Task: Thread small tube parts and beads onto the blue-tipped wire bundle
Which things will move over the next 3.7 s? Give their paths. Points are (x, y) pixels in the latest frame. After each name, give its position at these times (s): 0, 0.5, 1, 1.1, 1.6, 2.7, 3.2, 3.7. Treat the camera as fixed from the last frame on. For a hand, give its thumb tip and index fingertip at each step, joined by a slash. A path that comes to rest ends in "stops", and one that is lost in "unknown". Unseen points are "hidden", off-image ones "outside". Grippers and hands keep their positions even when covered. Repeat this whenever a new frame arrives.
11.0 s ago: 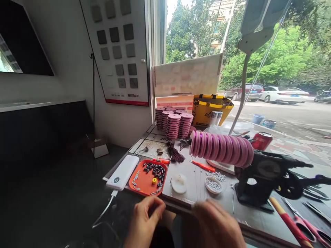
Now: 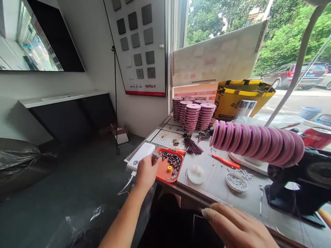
blue-tipped wire bundle: (156, 156) (160, 176) (166, 205) (166, 206) (165, 206) (165, 208) (169, 209) (174, 209)
left hand: (156, 156)/(154, 166) (156, 157)/(156, 158) (187, 212)/(179, 213) (187, 213)/(178, 215) (186, 215)/(177, 217) (191, 215)/(179, 223) unknown

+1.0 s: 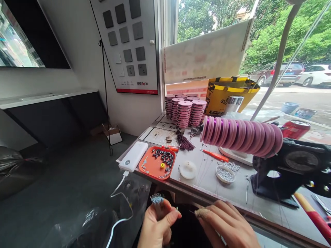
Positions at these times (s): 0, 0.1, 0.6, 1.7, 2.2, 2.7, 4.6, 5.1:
blue-tipped wire bundle: (157, 202) (157, 203) (157, 203) (157, 205) (161, 205) (165, 205) hidden (151, 202)
left hand: (178, 207)/(171, 209) (178, 208)/(170, 211) (178, 210)/(169, 212) (182, 210)/(171, 218) unknown
right hand: (203, 215)/(198, 222) (202, 217)/(197, 224) (199, 218)/(198, 230) (198, 217)/(200, 232) (194, 217)/(193, 224) (203, 216)/(193, 211) (200, 218)/(193, 222) (201, 223)/(204, 240)

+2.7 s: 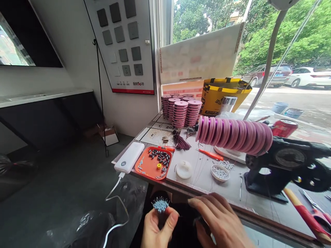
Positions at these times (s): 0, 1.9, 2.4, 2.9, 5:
blue-tipped wire bundle: (161, 207) hidden (146, 204) (161, 209) hidden
right hand: (198, 215)/(188, 211) (195, 218)/(188, 222) (196, 223)/(199, 239) (192, 222)/(192, 232) unknown

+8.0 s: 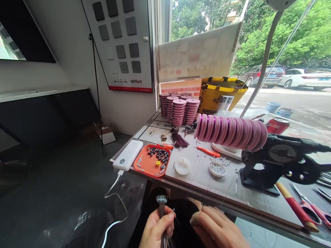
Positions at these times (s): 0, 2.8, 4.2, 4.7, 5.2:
blue-tipped wire bundle: (162, 203) (160, 205) hidden (151, 191) (158, 173)
left hand: (174, 213)/(172, 213) (167, 207)/(167, 216) unknown
right hand: (197, 223)/(196, 229) (188, 220)/(190, 232) (192, 218)/(184, 211) unknown

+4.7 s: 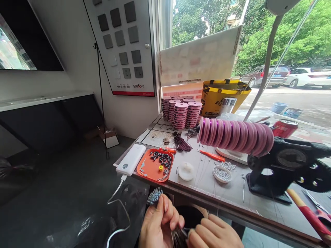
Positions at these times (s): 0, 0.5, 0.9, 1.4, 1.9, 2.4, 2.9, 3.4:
blue-tipped wire bundle: (155, 198) (162, 179) (166, 168) (171, 211) (169, 211) (166, 210) (165, 210) (172, 220)
left hand: (166, 197)/(166, 215) (162, 171)/(165, 172) (169, 176)/(171, 177) (186, 216)/(186, 215) (185, 215)/(184, 214) (182, 213)/(182, 213) (180, 212)/(180, 212) (183, 217)/(185, 218)

